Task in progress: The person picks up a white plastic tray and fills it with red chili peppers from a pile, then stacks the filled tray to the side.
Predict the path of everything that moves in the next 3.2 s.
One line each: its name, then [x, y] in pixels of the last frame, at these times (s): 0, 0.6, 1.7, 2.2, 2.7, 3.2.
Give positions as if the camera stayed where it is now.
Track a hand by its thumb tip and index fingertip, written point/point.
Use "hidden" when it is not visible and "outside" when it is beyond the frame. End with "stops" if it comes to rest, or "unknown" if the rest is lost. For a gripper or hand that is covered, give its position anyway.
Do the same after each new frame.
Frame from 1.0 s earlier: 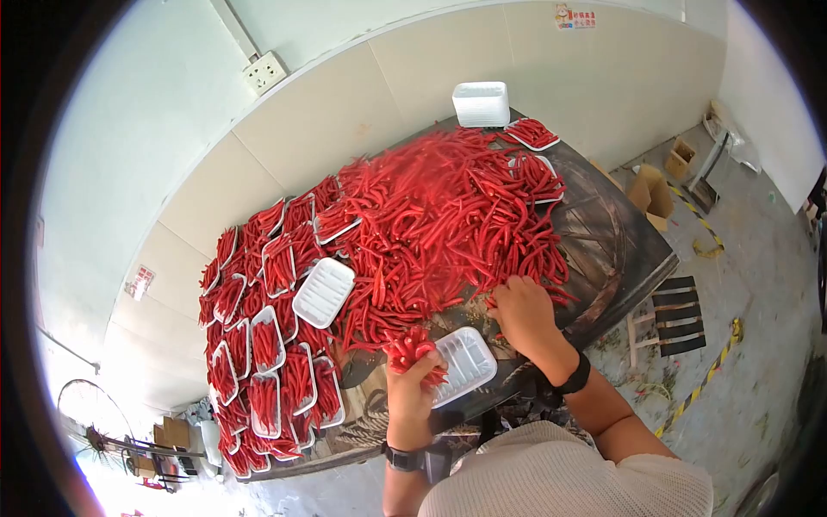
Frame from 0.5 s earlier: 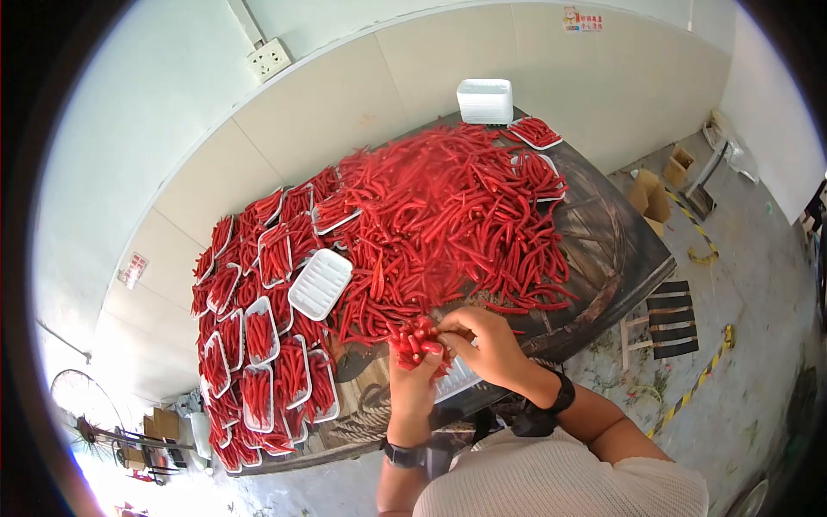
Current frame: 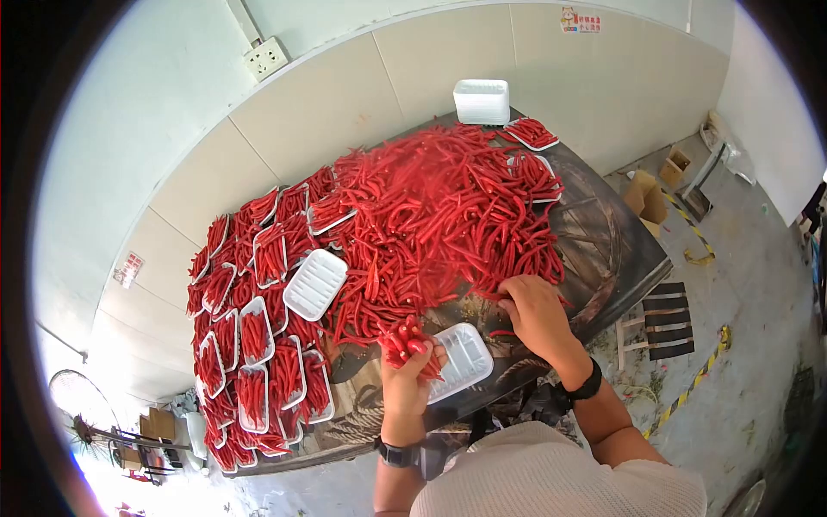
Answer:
bunch of red chili peppers: [408, 346] [426, 351] [428, 355] [420, 351] [451, 356] [441, 356]
single red chili pepper: [501, 333] hidden [461, 342] [468, 356] hidden hidden
left hand: [427, 345]/[412, 326] [451, 367]/[436, 334] [462, 358]/[440, 340] [451, 353]/[430, 334] [442, 361]/[441, 338] [449, 377]/[432, 339]
right hand: [503, 304]/[504, 295] [488, 329]/[493, 309] [470, 346]/[473, 329] [478, 357]/[480, 345] [465, 333]/[463, 316] [455, 358]/[447, 328]

